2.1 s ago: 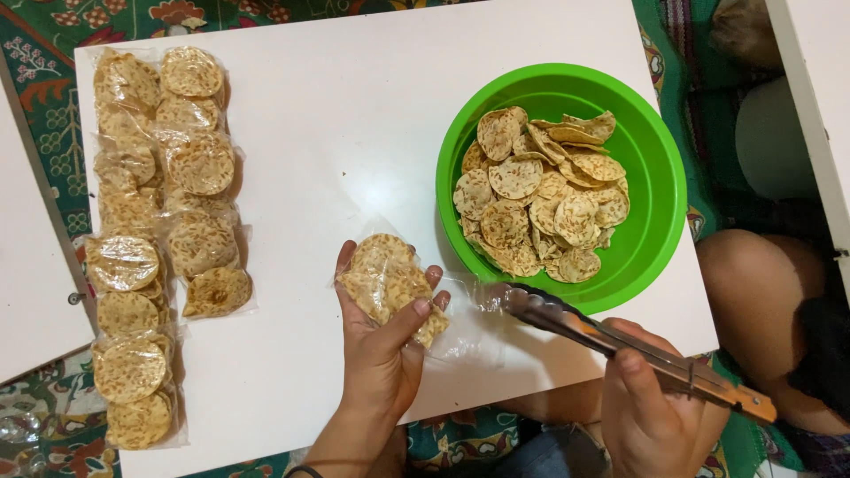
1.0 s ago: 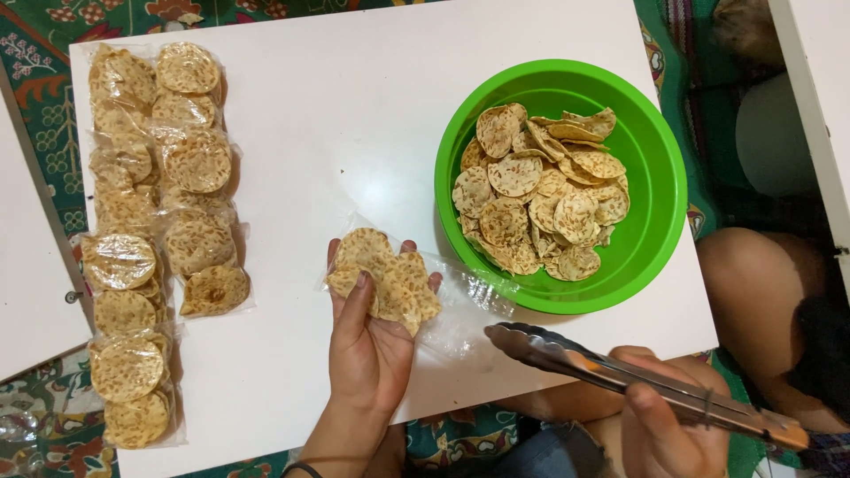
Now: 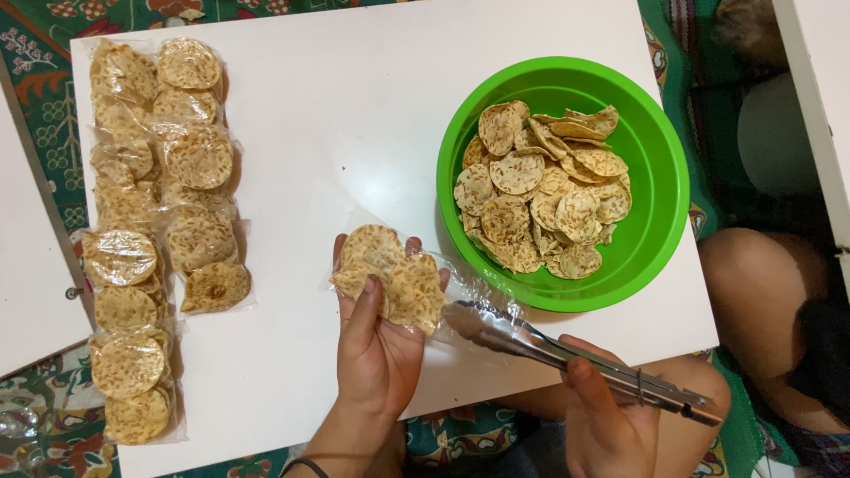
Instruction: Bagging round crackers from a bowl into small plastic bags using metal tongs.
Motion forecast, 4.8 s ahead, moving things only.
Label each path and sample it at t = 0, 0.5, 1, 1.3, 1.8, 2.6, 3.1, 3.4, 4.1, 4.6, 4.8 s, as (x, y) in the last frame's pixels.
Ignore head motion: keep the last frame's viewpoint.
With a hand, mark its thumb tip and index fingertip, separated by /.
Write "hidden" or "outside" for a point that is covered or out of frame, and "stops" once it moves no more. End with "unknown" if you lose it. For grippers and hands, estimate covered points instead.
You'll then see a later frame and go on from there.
metal tongs: (578, 361) (594, 350) (585, 352) (587, 345) (586, 351) (582, 361) (703, 358) (713, 347) (612, 312) (631, 310) (630, 310)
clear plastic bag of crackers: (397, 281) (414, 296) (426, 290) (431, 289) (427, 286) (418, 287) (396, 292) (410, 285) (420, 297) stops
left hand: (376, 281)/(347, 231) (405, 298)/(391, 240) (395, 291)/(398, 244) (424, 292)/(413, 244) (391, 277)/(407, 235) (414, 287)/(394, 234) (377, 290)/(375, 236) (415, 321)/(369, 227) (372, 290)/(386, 242) stops
right hand: (582, 372)/(568, 347) (597, 357)/(583, 337) (594, 358)/(578, 337) (595, 356)/(582, 331) (590, 360)/(576, 337) (576, 378)/(572, 340) (717, 376)/(715, 343) (720, 361)/(725, 335) (573, 321)/(614, 278) (597, 314)/(633, 272) (585, 317)/(620, 279)

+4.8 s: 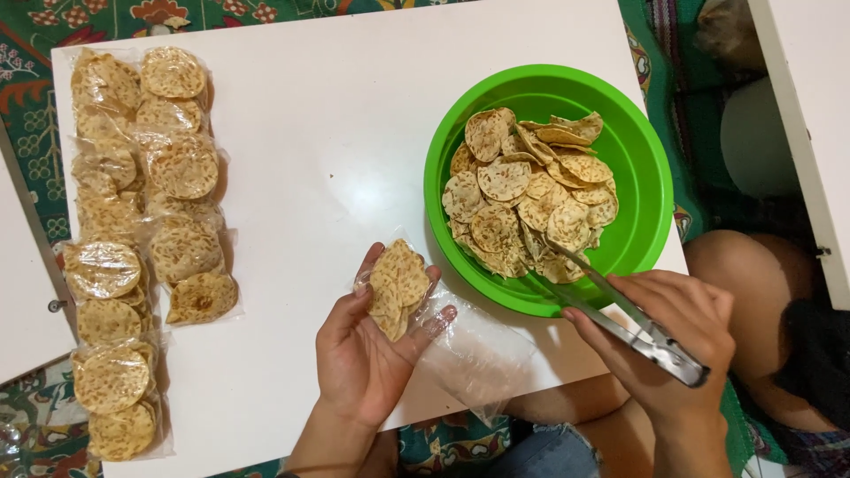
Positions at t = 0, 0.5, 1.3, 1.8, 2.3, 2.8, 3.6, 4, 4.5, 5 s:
metal tongs: (616, 312) (657, 305) (602, 281) (698, 305) (698, 283) (653, 266) (710, 360) (637, 364) (607, 359) (599, 364)
clear plastic bag of crackers: (410, 301) (410, 301) (411, 301) (409, 301) (411, 300) (412, 301) (385, 288) (399, 293) (419, 296) (410, 301)
round speckled cracker: hidden hidden hidden hidden (581, 163) (581, 163) (551, 329) (481, 348) (454, 328) (448, 342)
left hand: (366, 294)/(380, 248) (365, 293)/(381, 247) (365, 291)/(381, 245) (364, 291)/(381, 247) (366, 291)/(382, 245) (368, 292)/(383, 246) (335, 295)/(341, 238) (353, 300)/(360, 237) (386, 305)/(390, 238) (386, 293)/(373, 240)
right hand: (572, 319)/(607, 282) (602, 301)/(636, 281) (572, 291)/(599, 250) (644, 297)/(695, 266) (648, 277)/(696, 247) (621, 268)/(655, 239) (742, 365)/(717, 347) (654, 364)/(636, 351) (622, 365)/(614, 343) (617, 369)/(615, 323)

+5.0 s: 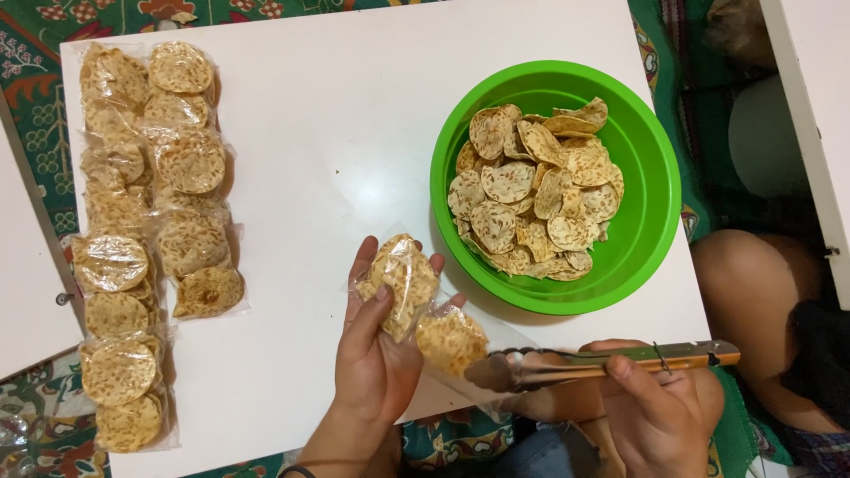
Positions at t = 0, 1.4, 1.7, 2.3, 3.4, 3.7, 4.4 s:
metal tongs: (604, 364) (565, 354) (560, 342) (561, 348) (665, 322) (593, 287) (681, 312)
clear plastic bag of crackers: (413, 300) (423, 308) (429, 303) (427, 300) (397, 312) (411, 312) (412, 309)
round speckled cracker: (452, 341) (429, 300) (437, 291) (426, 288) (382, 279) (393, 285) (390, 281)
left hand: (389, 292)/(376, 239) (425, 313)/(388, 245) (417, 305)/(399, 244) (439, 319)/(426, 258) (344, 301)/(383, 237) (351, 308)/(388, 241) (358, 306)/(384, 240)
right hand: (622, 369)/(620, 323) (581, 360)/(566, 343) (590, 347)/(567, 335) (587, 356)/(576, 329) (625, 317)/(674, 297) (554, 290)/(607, 256) (654, 308)/(680, 295)

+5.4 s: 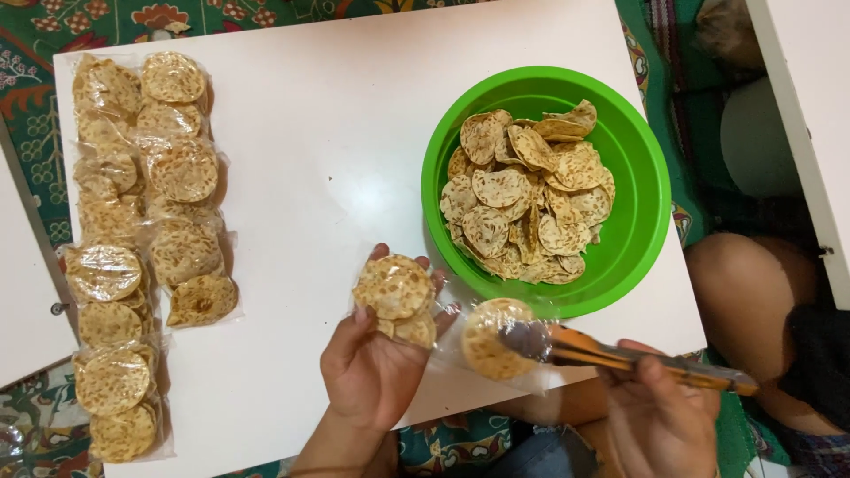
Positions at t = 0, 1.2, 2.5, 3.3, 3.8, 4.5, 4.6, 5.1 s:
metal tongs: (624, 360) (610, 356) (539, 382) (525, 364) (540, 357) (558, 356) (560, 358) (549, 362)
clear plastic bag of crackers: (412, 307) (446, 311) (408, 307) (413, 311) (424, 329) (419, 324) (419, 327) (423, 336)
round speckled cracker: (394, 285) (431, 292) hidden hidden hidden hidden hidden hidden
round pale cracker: (498, 337) (483, 323) hidden (423, 315) (434, 329) (446, 328) (445, 331) (433, 339)
left hand: (371, 312)/(387, 246) (464, 355)/(417, 253) (472, 398)/(484, 315) (489, 383)/(481, 379) (416, 366)/(399, 278) (411, 348)/(389, 285) (411, 352)/(392, 276) (420, 356)/(406, 285)
right hand: (653, 370)/(643, 361) (636, 370)/(622, 346) (491, 374)/(509, 353) (517, 370)/(525, 356) (539, 364)/(534, 349) (562, 363)/(562, 346) (563, 366)/(561, 348) (553, 372)/(552, 352)

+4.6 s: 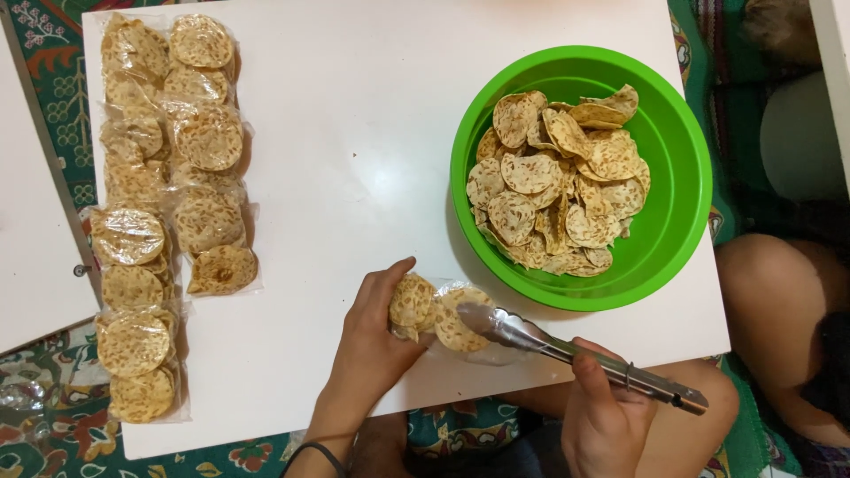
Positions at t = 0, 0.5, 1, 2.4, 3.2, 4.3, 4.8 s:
metal tongs: (582, 356) (570, 359) (563, 365) (664, 379) (675, 321) (667, 395) (660, 391)
clear plastic bag of crackers: (438, 315) (442, 325) (450, 334) (391, 334) (419, 349) (422, 339) (419, 334)
round pale cracker: (464, 320) (451, 328) (438, 326) hidden hidden hidden hidden
round golden-brown cracker: hidden hidden hidden hidden (576, 223) (494, 382) (476, 358)
left hand: (428, 340)/(413, 261) (437, 344)/(427, 272) (451, 353)/(447, 282) (450, 355)/(406, 272) (436, 349)/(413, 288) (422, 334)/(408, 284) (421, 329)/(403, 283)
right hand: (584, 364)/(584, 345) (573, 369)/(574, 349) (554, 376)/(560, 352) (667, 410)/(699, 377) (644, 308)/(677, 299) (672, 420)/(663, 373) (642, 418)/(643, 370)

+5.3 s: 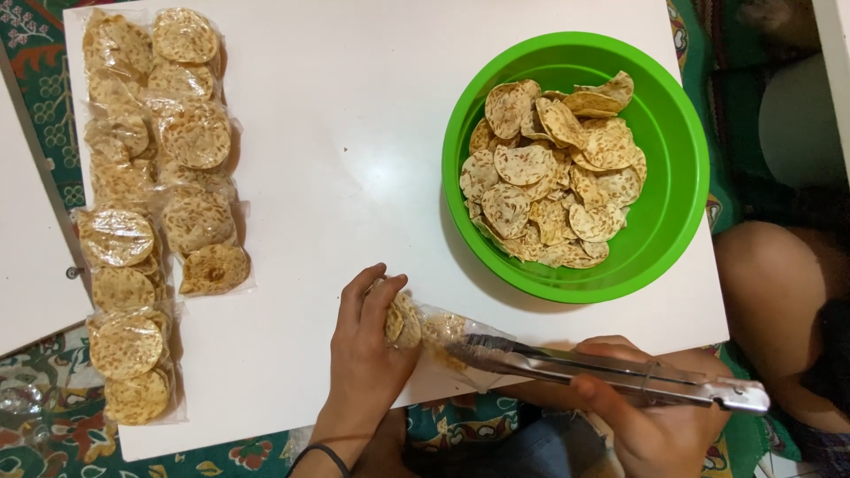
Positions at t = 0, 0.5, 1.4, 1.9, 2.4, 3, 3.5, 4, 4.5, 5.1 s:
metal tongs: (604, 373) (558, 388) (645, 396) (673, 392) (641, 404) (557, 443) (657, 422) (626, 415) (656, 400) (572, 437)
left hand: (416, 342)/(405, 281) (428, 352)/(428, 287) (443, 345)/(404, 282) (451, 360)/(388, 270) (426, 343)/(409, 285) (427, 350)/(418, 288) (416, 340)/(404, 281) (412, 333)/(393, 277) (398, 334)/(381, 275) (418, 344)/(408, 280)
right hand: (575, 385)/(593, 362) (515, 398)/(535, 364) (616, 396)/(637, 369) (681, 419)/(691, 368) (634, 424)/(656, 385) outside/(622, 463) (755, 461)/(757, 438) (617, 462)/(700, 401) (658, 420)/(685, 383) (642, 468)/(632, 450)

